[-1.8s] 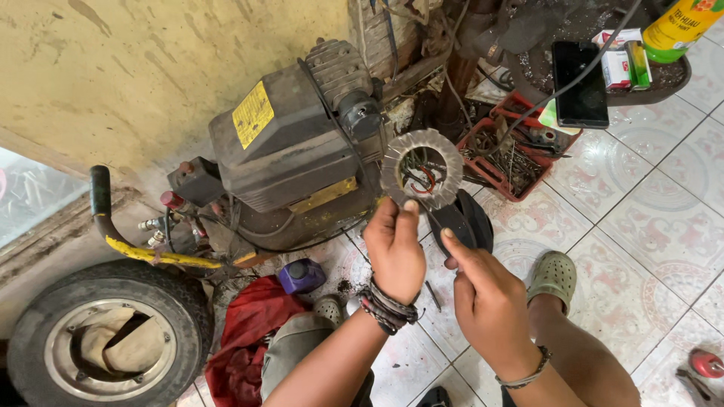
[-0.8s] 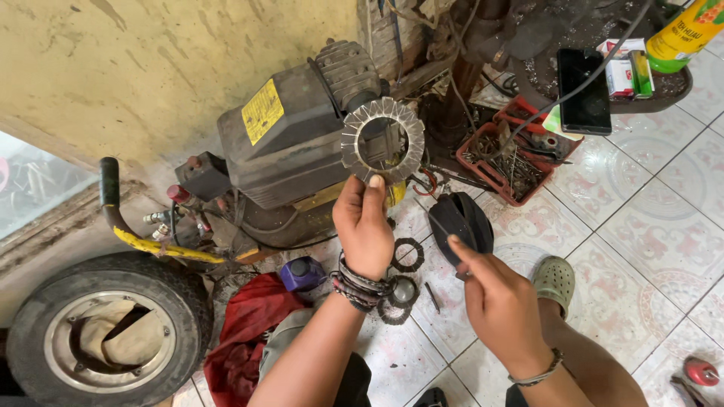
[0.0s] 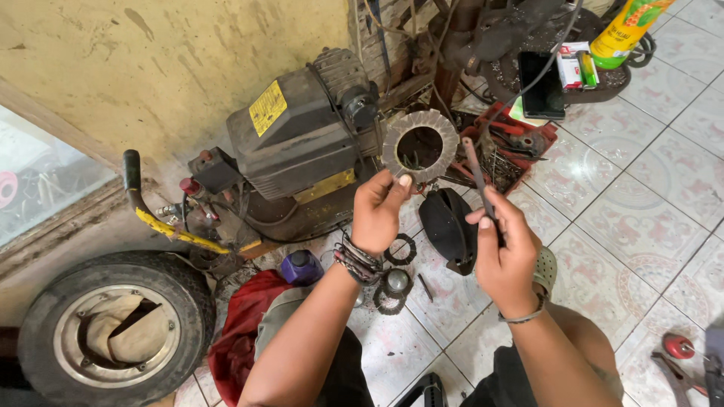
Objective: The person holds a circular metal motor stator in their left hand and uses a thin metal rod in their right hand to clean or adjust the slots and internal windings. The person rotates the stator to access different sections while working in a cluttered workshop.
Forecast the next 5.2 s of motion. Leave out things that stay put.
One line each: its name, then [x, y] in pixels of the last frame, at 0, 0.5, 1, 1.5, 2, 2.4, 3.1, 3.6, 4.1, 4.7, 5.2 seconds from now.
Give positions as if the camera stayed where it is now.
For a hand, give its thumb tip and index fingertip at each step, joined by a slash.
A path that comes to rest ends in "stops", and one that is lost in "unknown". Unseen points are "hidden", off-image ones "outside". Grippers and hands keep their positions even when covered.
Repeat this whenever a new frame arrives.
grooved metal ring (stator): [420, 148] [452, 207] [459, 208] [435, 194] [410, 179] [414, 178] [412, 185] [402, 181] [404, 183] [401, 181] [407, 184]
thin flat metal blade: [488, 206] [502, 235] [496, 230] [494, 232] [444, 228] [441, 233] [433, 233] stops
left hand: [402, 181]/[407, 192] [432, 230]/[437, 241] [443, 243]/[441, 250] [425, 225]/[426, 233] [406, 212]/[408, 220] [409, 210]/[413, 219] [407, 214]/[410, 226] [394, 213]/[399, 222] [397, 215]/[402, 225] [392, 212]/[396, 223] [399, 215]/[404, 225]
right hand: [491, 218]/[490, 189] [489, 223]/[519, 193] [487, 222]/[516, 198] [487, 224]/[507, 196] [462, 254]/[440, 226] [459, 260]/[436, 229] [453, 261]/[429, 231] [449, 262]/[425, 231] stops

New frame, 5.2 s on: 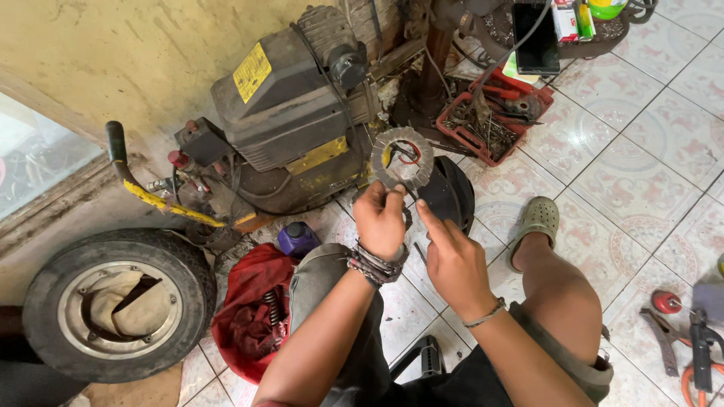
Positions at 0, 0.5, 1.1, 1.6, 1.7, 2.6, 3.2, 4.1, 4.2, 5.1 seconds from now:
grooved metal ring (stator): [402, 159] [406, 163] [397, 159] [350, 136] [369, 138] [455, 183] [419, 172] [382, 161] [376, 160] [373, 161]
thin flat metal blade: [422, 207] [420, 204] [423, 212] [435, 207] [440, 203] [490, 208] [484, 201] [430, 200] [428, 199] [425, 203]
left hand: [394, 191]/[398, 201] [399, 194]/[400, 209] [390, 189]/[393, 205] [351, 170]/[354, 186] [366, 174]/[372, 185] [451, 217]/[450, 221] [425, 204]/[430, 201] [398, 188]/[402, 179] [395, 182]/[399, 173] [392, 182]/[395, 173]
right hand: [441, 236]/[418, 203] [435, 230]/[413, 200] [442, 241]/[418, 208] [458, 236]/[432, 205] [459, 229]/[435, 200] [483, 202]/[512, 173] [483, 208]/[489, 172] [447, 231]/[429, 193] [446, 233]/[426, 194] [444, 236]/[421, 197]

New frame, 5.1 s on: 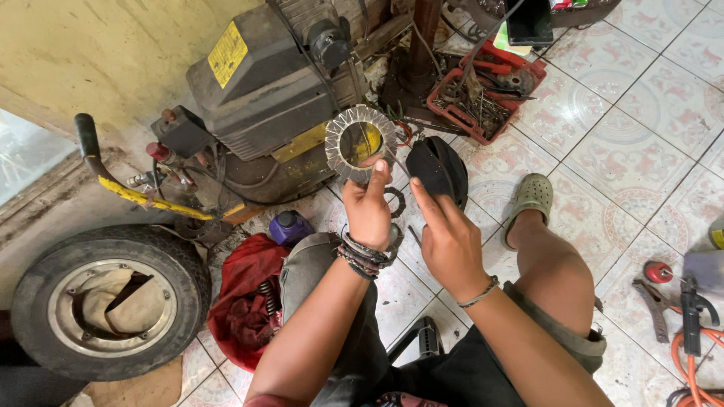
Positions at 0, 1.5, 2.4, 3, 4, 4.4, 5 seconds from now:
grooved metal ring (stator): [361, 144] [396, 150] [409, 158] [398, 156] [411, 158] [378, 147] [387, 149]
thin flat metal blade: [416, 185] [472, 182] [468, 195] [474, 193] [467, 193] [505, 192] [493, 191]
left hand: [381, 165]/[384, 155] [403, 175]/[407, 168] [412, 195]/[416, 192] [404, 190]/[409, 186] [414, 187]/[419, 188] [385, 177]/[390, 171] [398, 179]/[405, 170]
right hand: [437, 219]/[412, 180] [456, 172]/[447, 181] [441, 183]/[438, 189] [445, 184]/[444, 189] [441, 183]/[439, 187] [475, 175]/[465, 182] [461, 182]/[456, 183]

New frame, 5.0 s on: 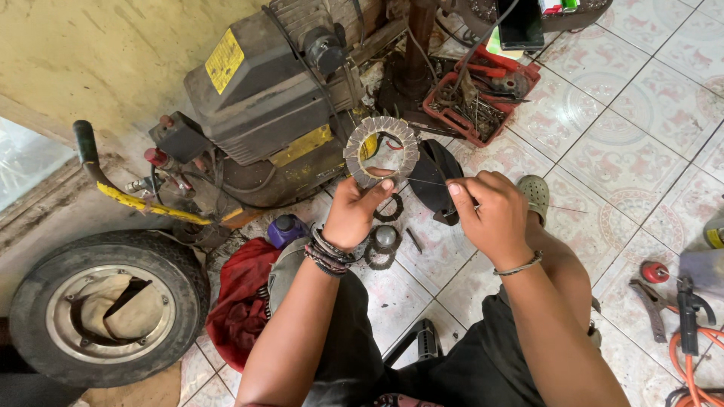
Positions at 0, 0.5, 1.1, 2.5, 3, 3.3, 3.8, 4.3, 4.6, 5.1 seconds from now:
grooved metal ring (stator): [381, 153] [391, 157] [378, 150] [358, 144] [361, 144] [347, 140] [376, 150] [385, 153] [386, 156] [398, 159]
thin flat metal blade: [486, 193] [479, 193] [486, 189] [414, 197] [417, 195] [417, 202] [465, 190] [475, 197] [473, 199] [463, 199]
left hand: [393, 182]/[399, 173] [398, 186]/[403, 180] [390, 179]/[393, 169] [378, 165]/[379, 155] [382, 163]/[384, 155] [368, 162]/[372, 155] [389, 177]/[393, 170] [395, 180]/[400, 172] [396, 182]/[401, 175] [404, 189]/[410, 184]
right hand: [455, 184]/[450, 185] [442, 186]/[437, 186] [472, 176]/[453, 172] [416, 211]/[410, 180] [420, 210]/[413, 178] [422, 215]/[414, 188] [452, 184]/[435, 166] [444, 189]/[435, 188] stops

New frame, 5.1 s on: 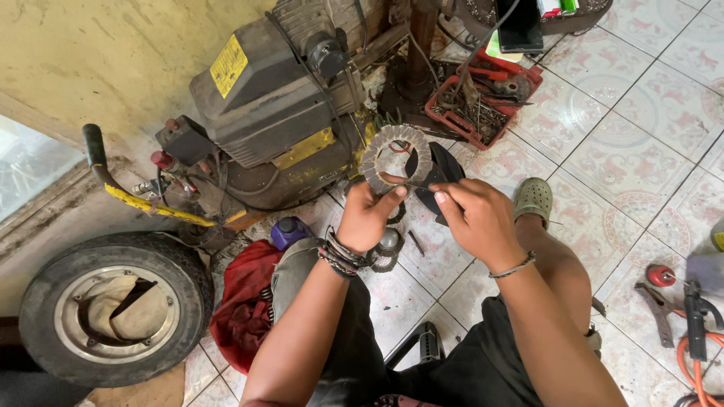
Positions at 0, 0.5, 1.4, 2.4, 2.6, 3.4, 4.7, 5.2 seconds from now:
grooved metal ring (stator): [397, 161] [379, 152] [406, 158] [374, 168] [373, 168] [379, 181] [371, 161] [373, 157]
thin flat metal blade: [462, 200] [474, 195] [457, 187] [440, 186] [451, 194] [476, 206] [447, 191] [434, 192]
left hand: [403, 190]/[409, 185] [392, 181]/[397, 174] [412, 184]/[431, 184] [389, 181]/[397, 172] [388, 184]/[397, 178] [394, 213]/[399, 198] [393, 182]/[391, 170] [398, 175]/[395, 165]
right hand: [441, 191]/[432, 191] [462, 184]/[442, 182] [442, 173]/[438, 174] [432, 184]/[419, 178] [434, 185]/[422, 186] [457, 203]/[457, 211] [446, 197]/[435, 168] [437, 204]/[426, 174]

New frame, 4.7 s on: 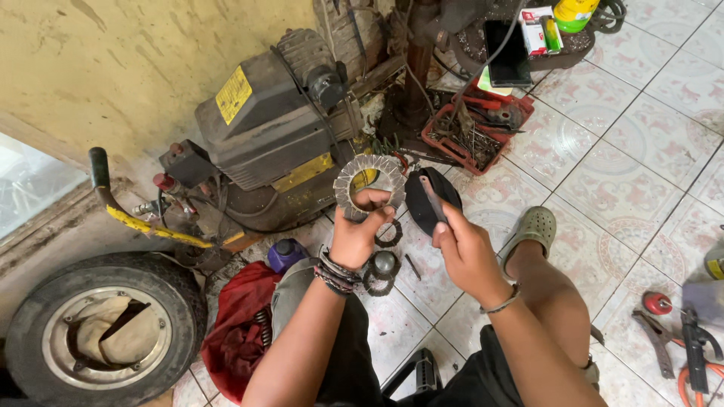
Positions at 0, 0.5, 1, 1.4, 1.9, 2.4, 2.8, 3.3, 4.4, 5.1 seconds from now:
thin flat metal blade: [442, 219] [430, 220] [420, 218] stops
left hand: [391, 208]/[389, 197] [396, 202]/[393, 192] [395, 208]/[395, 201] [392, 208]/[391, 198] [397, 209]/[398, 202] [395, 211]/[394, 205] [389, 211]/[390, 203] [396, 213]/[396, 207] [392, 211]/[390, 205] [403, 217]/[401, 207]
right hand: [442, 225]/[432, 196] [433, 231]/[422, 202] [428, 233]/[417, 207] stops

